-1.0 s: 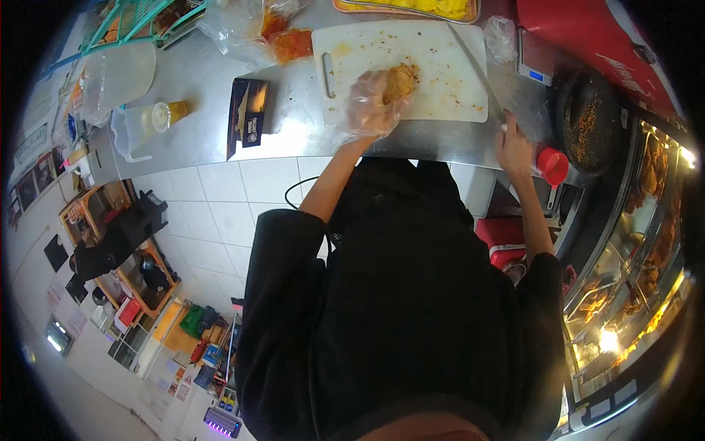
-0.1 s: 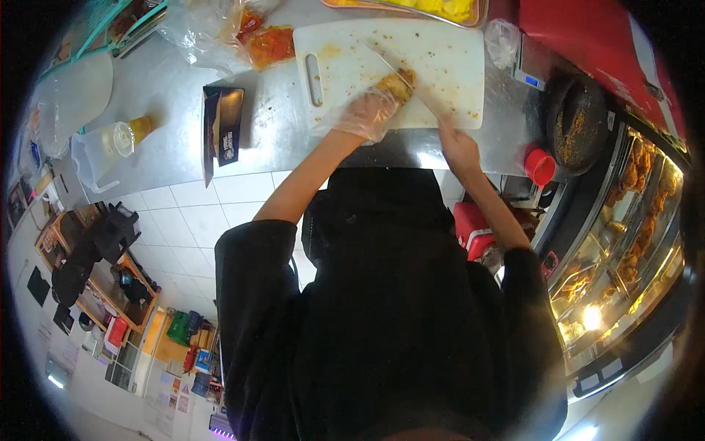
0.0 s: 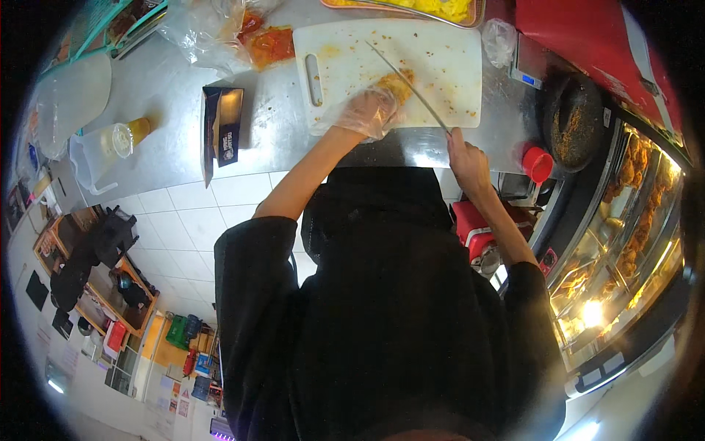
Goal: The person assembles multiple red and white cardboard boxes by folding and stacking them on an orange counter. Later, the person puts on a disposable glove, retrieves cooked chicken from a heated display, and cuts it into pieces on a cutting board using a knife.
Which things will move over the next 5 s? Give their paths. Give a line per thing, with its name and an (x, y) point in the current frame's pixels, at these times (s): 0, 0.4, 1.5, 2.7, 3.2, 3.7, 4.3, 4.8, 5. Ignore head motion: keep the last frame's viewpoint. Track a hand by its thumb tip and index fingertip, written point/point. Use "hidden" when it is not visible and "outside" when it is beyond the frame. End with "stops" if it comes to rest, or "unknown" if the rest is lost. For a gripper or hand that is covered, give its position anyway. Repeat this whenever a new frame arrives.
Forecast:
large kitchen knife: (419, 96) (380, 70) (387, 95) (448, 110) (457, 94) stops
cooked chicken portion: (394, 87) (397, 86) (392, 93) (391, 91) (393, 90) (398, 95) (256, 142) (205, 109) (225, 96)
dark printed takeaway box: (224, 127) (224, 127) (224, 127) (224, 127) (224, 127) (224, 127) (209, 135) (190, 115) (199, 109)
left hand: (393, 114)/(390, 103) (387, 117)/(393, 103) (371, 105)/(365, 101) (402, 68)/(408, 57) (382, 97)/(418, 82) (403, 106)/(415, 87) (281, 147)/(257, 125) (218, 115)/(197, 100) (231, 107)/(215, 90)
right hand: (448, 145)/(450, 136) (418, 113)/(419, 104) (415, 136)/(420, 128) (455, 159)/(462, 160) (454, 128)/(470, 120) (476, 132)/(493, 118) (232, 99)/(238, 82) (244, 84)/(249, 81) (252, 91)/(255, 88)

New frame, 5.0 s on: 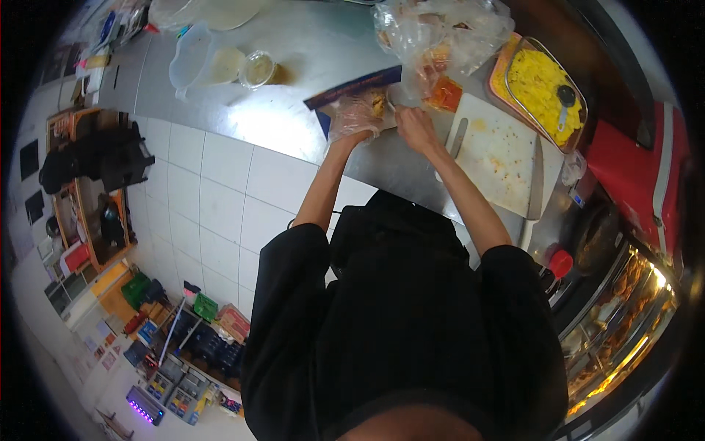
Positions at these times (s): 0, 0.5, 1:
dark printed takeaway box: (357, 101) (374, 104) (374, 104)
dark serving scoop: (565, 104) (567, 105) (542, 105)
left hand: (377, 118)/(369, 94) (392, 127)/(381, 107) (511, 94)/(491, 75)
right hand: (396, 115)/(397, 114) (566, 115)/(572, 117) (535, 119)/(533, 116)

